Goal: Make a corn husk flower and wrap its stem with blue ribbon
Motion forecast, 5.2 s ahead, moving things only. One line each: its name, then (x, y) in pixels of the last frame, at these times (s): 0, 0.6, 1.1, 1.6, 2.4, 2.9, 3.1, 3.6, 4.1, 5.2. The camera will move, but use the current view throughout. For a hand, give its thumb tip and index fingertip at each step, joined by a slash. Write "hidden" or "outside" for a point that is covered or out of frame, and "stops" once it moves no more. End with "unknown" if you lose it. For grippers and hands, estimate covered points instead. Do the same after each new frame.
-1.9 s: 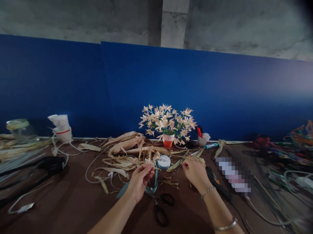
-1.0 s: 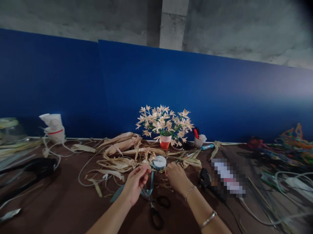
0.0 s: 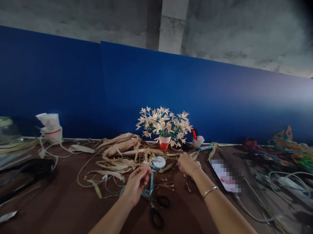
right hand: (182, 165)/(180, 166) (177, 165)/(179, 165) (175, 163)/(179, 167) unknown

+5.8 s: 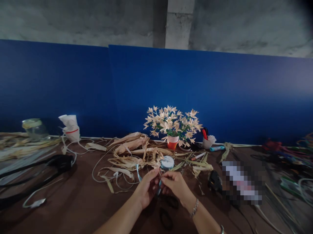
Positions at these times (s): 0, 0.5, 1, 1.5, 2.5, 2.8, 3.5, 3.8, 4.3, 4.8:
small corn husk flower on a stem: (157, 165) (157, 166) (157, 166) (157, 166) (157, 166) (158, 166) (158, 166) (163, 169) stops
light blue ribbon strip: (159, 189) (159, 190) (159, 191) (159, 190) (157, 191) (158, 190) (157, 190) (158, 190) (158, 192) (138, 180)
left hand: (159, 170)/(159, 173) (160, 171)/(161, 173) (160, 171)/(162, 174) (161, 171)/(164, 171) (161, 170)/(163, 174) (161, 171)/(162, 177) (161, 171)/(163, 173) (162, 174)/(162, 175) (166, 175)/(167, 178) (166, 176)/(166, 178)
right hand: (161, 178)/(159, 182) (160, 176)/(159, 182) (160, 177)/(159, 181) (162, 177)/(160, 181) (160, 176)/(160, 180) (159, 177)/(161, 182) (161, 177)/(161, 179) (166, 173)/(166, 170) (166, 170)/(169, 174) (167, 169)/(167, 175)

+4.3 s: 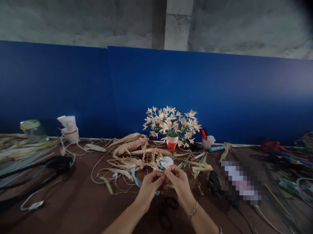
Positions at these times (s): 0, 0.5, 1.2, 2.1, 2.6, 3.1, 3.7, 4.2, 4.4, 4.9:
light blue ribbon strip: (157, 192) (137, 181) stops
black hot glue gun: (214, 183) (214, 183) (214, 183) (189, 178) (184, 181) (182, 184) stops
right hand: (166, 171)/(168, 175) (166, 170)/(166, 176) (167, 173)/(168, 177) (187, 179)/(187, 180) (178, 183)/(180, 183) (178, 185)/(178, 184) (180, 186)/(179, 184) (181, 187)/(180, 186) stops

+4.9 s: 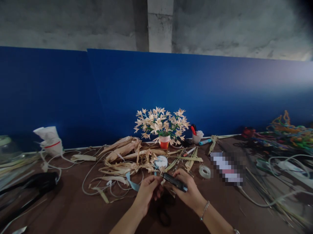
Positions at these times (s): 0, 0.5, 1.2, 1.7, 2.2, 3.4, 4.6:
small corn husk flower on a stem: (161, 171) (159, 172) (151, 164) (147, 161) (123, 153) (145, 161) (150, 165)
light blue ribbon strip: (133, 185) (133, 185) (152, 191) (152, 191) (147, 193) (156, 175) (156, 174)
black hot glue gun: (175, 182) (175, 183) (205, 171) (205, 174) stops
left hand: (162, 177)/(162, 182) (162, 177)/(162, 184) (154, 171)/(156, 171) (151, 169)/(153, 168) (131, 160)/(131, 158) (147, 170)/(147, 174) (153, 174)/(153, 178)
right hand: (175, 184)/(174, 184) (176, 185)/(173, 182) (206, 179)/(206, 173) (188, 180)/(182, 172) (178, 168)/(174, 168) (164, 169)/(164, 170) (161, 173)/(157, 177)

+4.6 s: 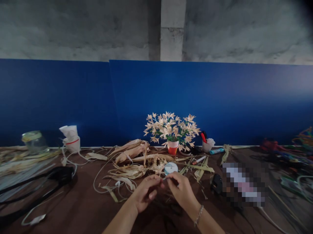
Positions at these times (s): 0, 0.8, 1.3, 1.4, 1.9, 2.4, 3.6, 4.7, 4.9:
small corn husk flower on a stem: (158, 170) (165, 174) (166, 175) (166, 175) (166, 175) (166, 175) (164, 178) (161, 173) (161, 172)
light blue ribbon strip: (165, 179) (166, 178) (166, 176) (166, 175) (166, 178) (166, 180) (165, 187) (165, 180) (165, 179)
left hand: (161, 179)/(161, 183) (165, 182)/(164, 188) (166, 181)/(164, 186) (165, 180)/(164, 185) (167, 182)/(165, 187) (167, 185)/(164, 189) (165, 182)/(163, 185) (164, 179)/(163, 182) (165, 178)/(163, 182)
right hand: (169, 179)/(165, 183) (166, 176)/(167, 183) (167, 175)/(169, 176) (169, 174)/(171, 175) (167, 177)/(167, 182) (167, 179)/(167, 185) stops

